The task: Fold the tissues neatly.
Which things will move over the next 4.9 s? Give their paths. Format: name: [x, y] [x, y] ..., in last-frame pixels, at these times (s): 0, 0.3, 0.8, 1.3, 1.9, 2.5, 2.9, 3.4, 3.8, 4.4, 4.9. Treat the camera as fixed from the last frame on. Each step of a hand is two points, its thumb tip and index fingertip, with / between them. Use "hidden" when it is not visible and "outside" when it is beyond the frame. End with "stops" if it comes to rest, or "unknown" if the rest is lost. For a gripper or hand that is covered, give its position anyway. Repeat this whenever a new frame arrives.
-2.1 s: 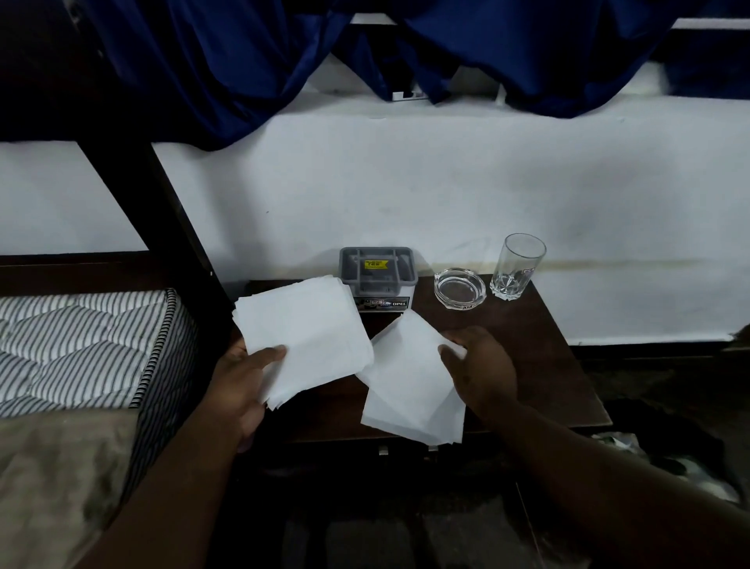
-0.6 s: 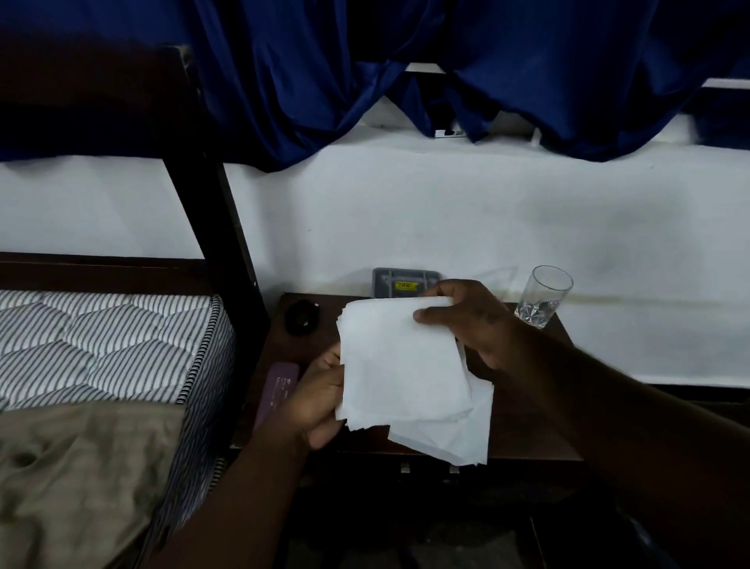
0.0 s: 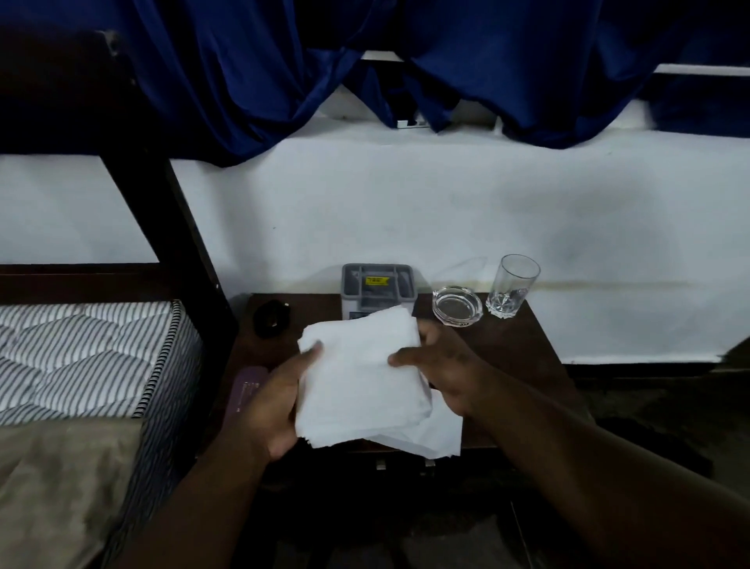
stack of white tissues: [361, 380] [324, 367] [322, 361] [321, 359] [355, 395] [367, 368] [360, 369] [350, 364] [347, 365] [355, 381] [368, 367]
single white tissue: [431, 420] [431, 420] [416, 369] [420, 299] [276, 369] [330, 384] hidden hidden hidden hidden hidden
single white tissue: [424, 439] [424, 439] [424, 439] [424, 439] [424, 439] [424, 439] [424, 439] [427, 406] [485, 331] [366, 339] [361, 364]
left hand: [325, 348]/[347, 351] [307, 373]/[308, 357] [304, 367]/[306, 351] [304, 364]/[300, 346] [336, 367]/[341, 352] [322, 347]/[352, 346] [345, 382]/[343, 361] [339, 376]/[334, 355] [335, 376]/[335, 352] [354, 375]/[353, 345] [351, 369]/[358, 344]
right hand: [389, 363]/[386, 344] [428, 344]/[434, 343] [408, 361]/[415, 343] [435, 282]/[449, 294] [386, 324]/[384, 317] [392, 353]/[395, 338] [438, 351]/[448, 355] [432, 404]/[444, 375] [478, 300]/[479, 291] [376, 324]/[382, 320] [391, 320]/[414, 291]

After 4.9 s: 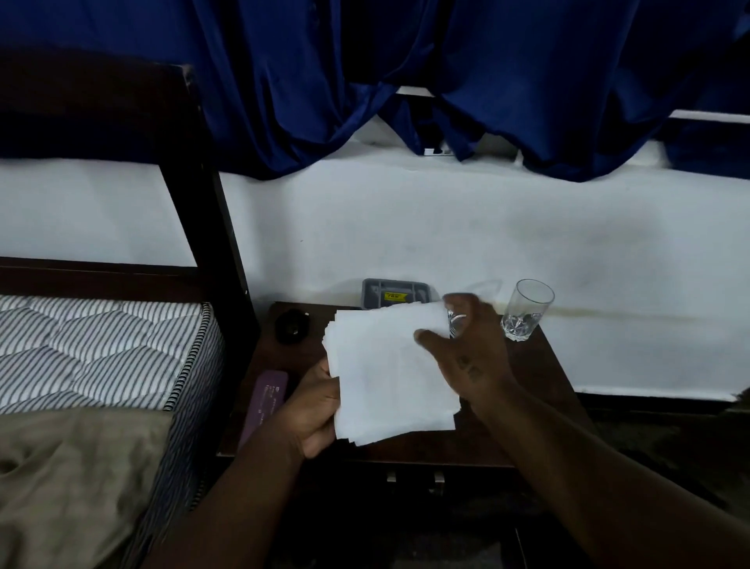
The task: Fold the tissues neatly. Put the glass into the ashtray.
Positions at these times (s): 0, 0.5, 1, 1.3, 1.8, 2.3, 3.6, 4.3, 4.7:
stack of white tissues: [390, 377] [414, 391] [432, 398] [438, 400] [443, 376] [436, 379] [436, 277] stops
single white tissue: [393, 371] [418, 388] hidden hidden hidden hidden hidden hidden hidden
left hand: [375, 378]/[382, 355] [384, 368]/[404, 369] [418, 398]/[421, 379] [409, 399]/[418, 382] [432, 411]/[424, 334] [428, 395]/[422, 371] [425, 339]/[425, 292] [416, 335]/[420, 308] [420, 316]/[415, 283]
right hand: [415, 334]/[437, 308] [444, 396]/[432, 377] [452, 396]/[438, 376] [465, 396]/[451, 382] [465, 378]/[446, 377] [449, 383]/[448, 371] [430, 288]/[440, 283] [421, 297]/[439, 291] [418, 290]/[448, 277]

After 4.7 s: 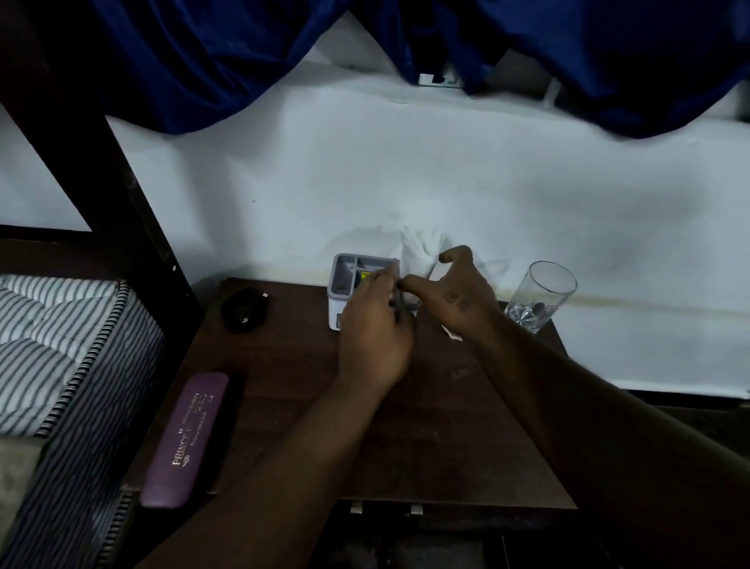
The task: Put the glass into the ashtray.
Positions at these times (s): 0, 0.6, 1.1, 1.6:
clear drinking glass: [539, 298] [539, 298] [538, 298] [533, 277]
left hand: [399, 311]/[396, 265] [524, 320]/[519, 285] [552, 316]/[541, 284] [517, 304]/[538, 259]
right hand: [399, 275]/[440, 257] [560, 299]/[593, 272] [554, 316]/[565, 280] [550, 289]/[562, 259]

